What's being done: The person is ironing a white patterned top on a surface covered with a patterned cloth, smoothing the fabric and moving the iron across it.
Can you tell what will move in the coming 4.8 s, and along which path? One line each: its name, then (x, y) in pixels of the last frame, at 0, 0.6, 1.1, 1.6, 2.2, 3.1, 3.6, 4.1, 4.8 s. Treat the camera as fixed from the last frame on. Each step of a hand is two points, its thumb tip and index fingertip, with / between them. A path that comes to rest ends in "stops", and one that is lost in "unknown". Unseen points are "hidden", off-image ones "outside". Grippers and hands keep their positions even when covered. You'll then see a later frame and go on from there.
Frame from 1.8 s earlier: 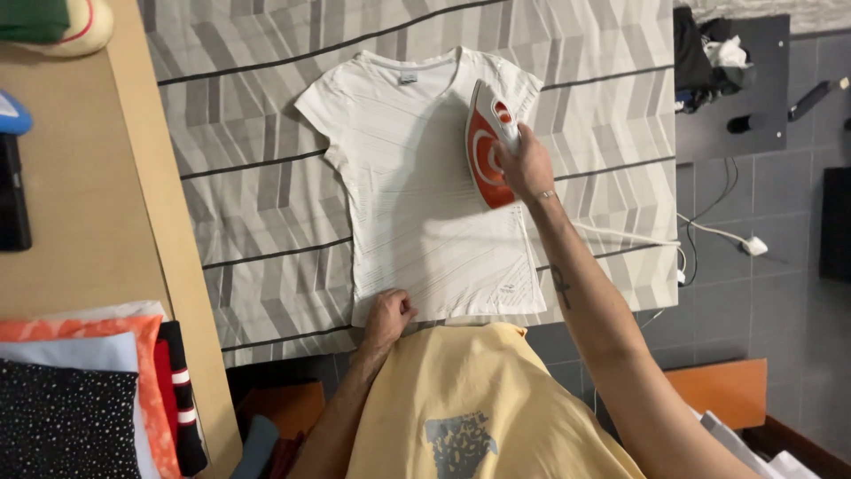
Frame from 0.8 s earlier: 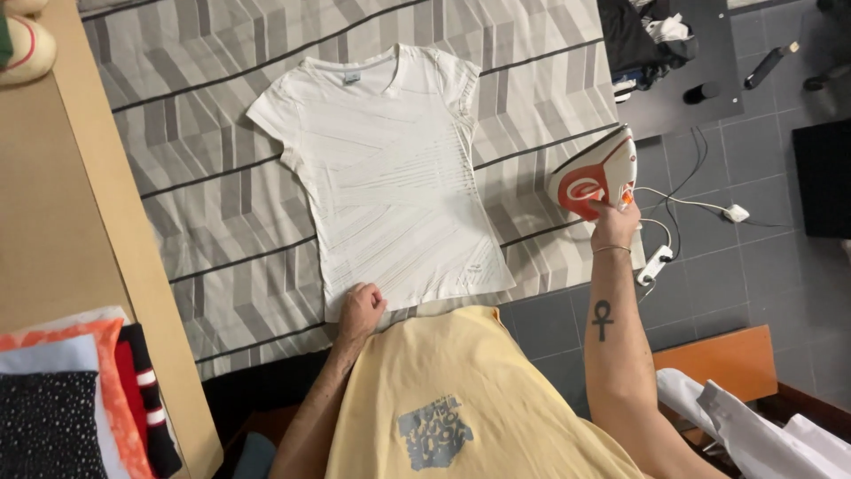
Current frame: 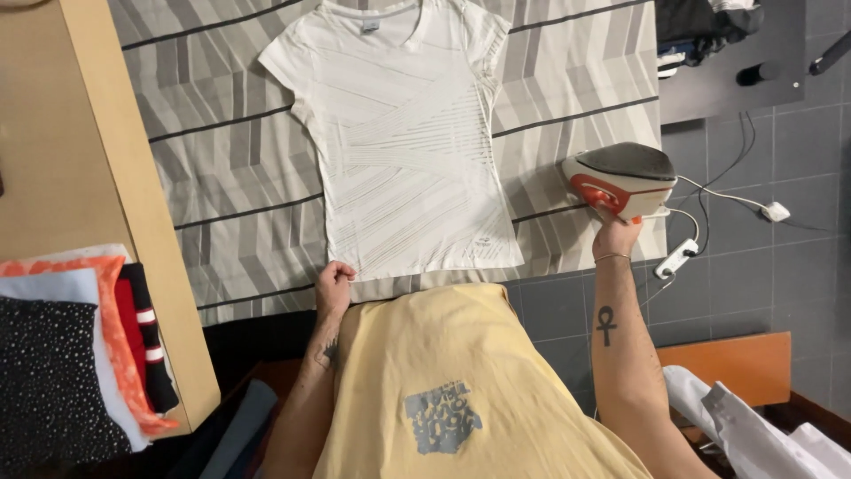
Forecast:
white patterned T-shirt: (406, 140) (401, 142) (401, 142) (400, 149) (412, 176) (415, 208) (411, 219) (396, 221) outside
left hand: (342, 274)/(350, 272) (321, 256)/(316, 249) (334, 111)/(340, 107) (327, 45)/(306, 10) (383, 154)/(395, 137) (397, 255)/(405, 237) (374, 230)/(383, 212) (308, 200)/(311, 173) unknown
right hand: (591, 200)/(622, 187) (498, 246)/(501, 254) (431, 236)/(440, 244) (428, 234)/(438, 243) (431, 238)/(441, 246) (474, 205)/(476, 201) (434, 221)/(447, 196) (500, 162)/(498, 148) outside

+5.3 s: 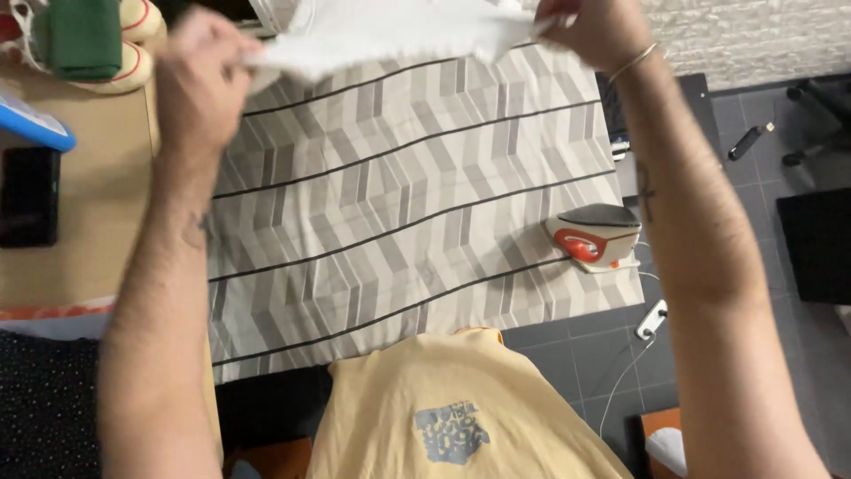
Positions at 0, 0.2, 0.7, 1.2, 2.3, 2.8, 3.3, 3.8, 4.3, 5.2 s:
white patterned T-shirt: (396, 29) (398, 93) (389, 172) (399, 205) (396, 219) (396, 218) (400, 220) (399, 219) (401, 219) (394, 204)
left hand: (252, 69)/(257, 61) (300, 176)/(311, 168) (335, 269)/(341, 268) (338, 318)/(349, 317) (324, 273)/(318, 273) (346, 297)/(323, 286) (328, 323)/(320, 323) (303, 327)/(297, 327) (318, 209)/(310, 207) (303, 136)/(303, 138)
right hand: (536, 45)/(533, 40) (519, 124)/(511, 128) (497, 229)/(493, 231) (499, 279)/(499, 287) (484, 242)/(488, 239) (470, 253)/(491, 250) (497, 282)/(512, 276) (500, 262)/(512, 258) (476, 169)/(486, 166) (452, 98)/(457, 106)

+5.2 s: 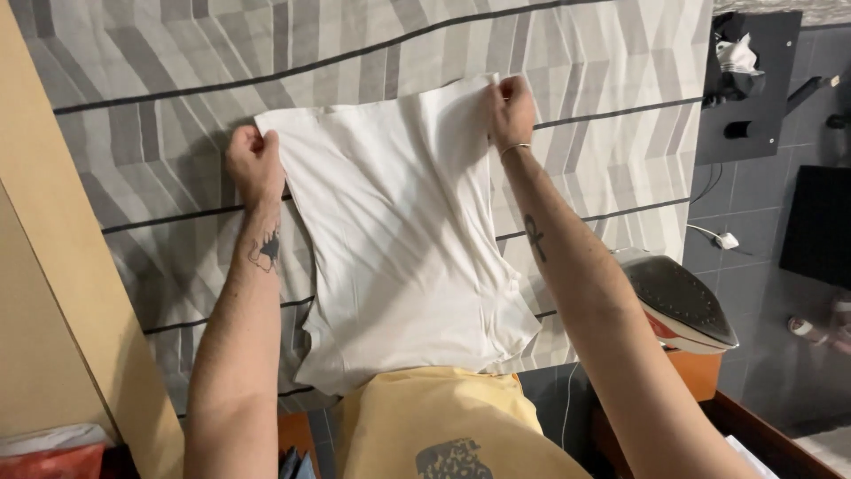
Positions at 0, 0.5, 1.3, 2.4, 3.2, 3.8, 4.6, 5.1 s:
left hand: (267, 135)/(267, 137) (264, 119)/(250, 116) (256, 129)/(241, 116) (373, 137)/(372, 123) (269, 221)/(272, 227) (301, 447)/(308, 452) (302, 323)/(306, 315) (298, 294)/(292, 294)
right hand: (492, 83)/(497, 92) (517, 76)/(526, 79) (513, 101)/(517, 74) (441, 319)/(463, 280) (443, 319)/(464, 280) (451, 316)/(470, 279) (502, 377)/(513, 344) (492, 369)/(509, 337)

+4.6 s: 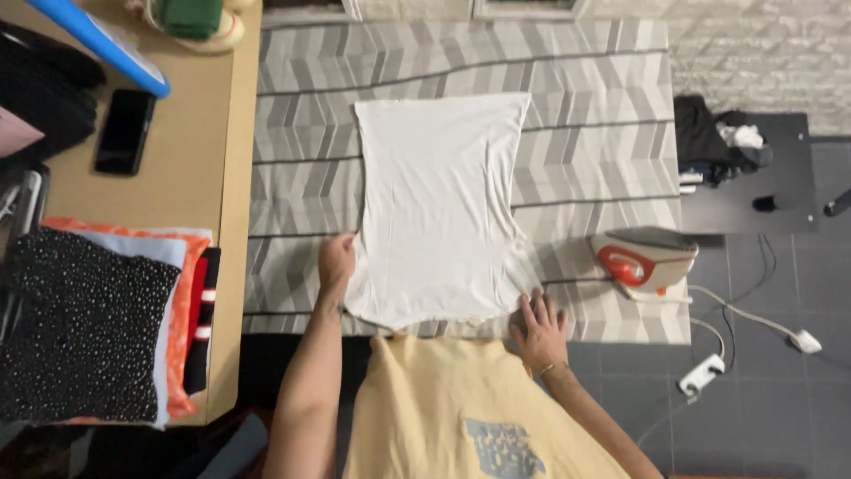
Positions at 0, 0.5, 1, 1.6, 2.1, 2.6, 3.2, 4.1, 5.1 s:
white patterned T-shirt: (439, 210) (440, 205) (435, 207) (440, 192) stops
left hand: (353, 242)/(357, 240) (355, 229)/(351, 231) (373, 246)/(374, 240) (426, 312)/(421, 311) (446, 303)/(447, 299) (442, 307)/(440, 303) (440, 307)/(439, 303) (443, 310)/(443, 302) (448, 321)/(449, 310)
right hand: (510, 327)/(522, 296) (503, 328)/(521, 297) (500, 330)/(522, 300) (498, 351)/(522, 320) (495, 357)/(524, 325) (499, 360)/(528, 329) outside outside (676, 289)/(712, 294)

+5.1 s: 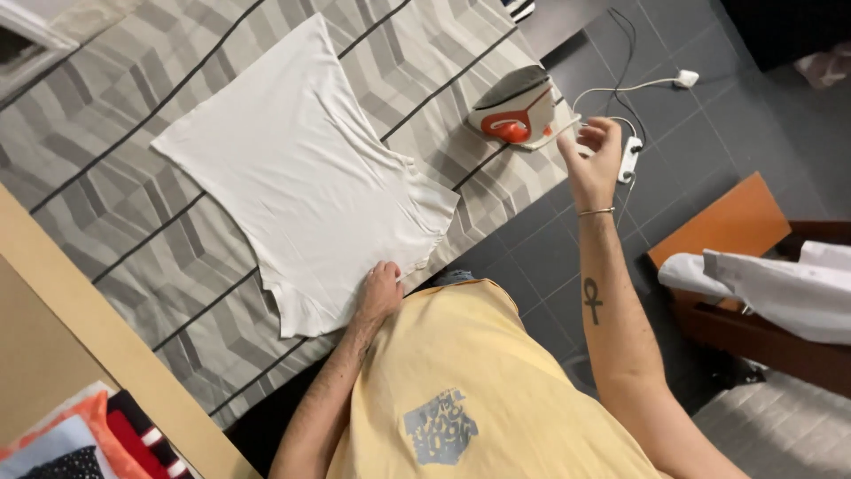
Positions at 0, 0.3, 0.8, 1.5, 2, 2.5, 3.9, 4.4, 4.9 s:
white patterned T-shirt: (308, 180) (308, 180) (308, 180) (308, 180) (308, 180) (308, 180) (290, 102) outside outside
orange and white steam iron: (515, 109) (515, 109) (526, 107) (386, 228) (368, 216) (367, 198) (374, 165) (373, 155) (372, 148)
left hand: (401, 285)/(396, 276) (406, 287)/(402, 278) (400, 284)/(396, 277) (355, 282)/(355, 280) (345, 111)/(342, 115) (354, 83)/(354, 90) (357, 89)/(357, 83) (340, 71)/(342, 63) (294, 134)/(273, 107)
right hand: (555, 135)/(585, 119) (525, 150)/(570, 110) (512, 130)/(535, 100) (372, 228)/(379, 203) (351, 216)/(363, 187) (356, 215)/(361, 186) (364, 170)/(384, 150) (358, 157)/(379, 136) (353, 149)/(372, 127)

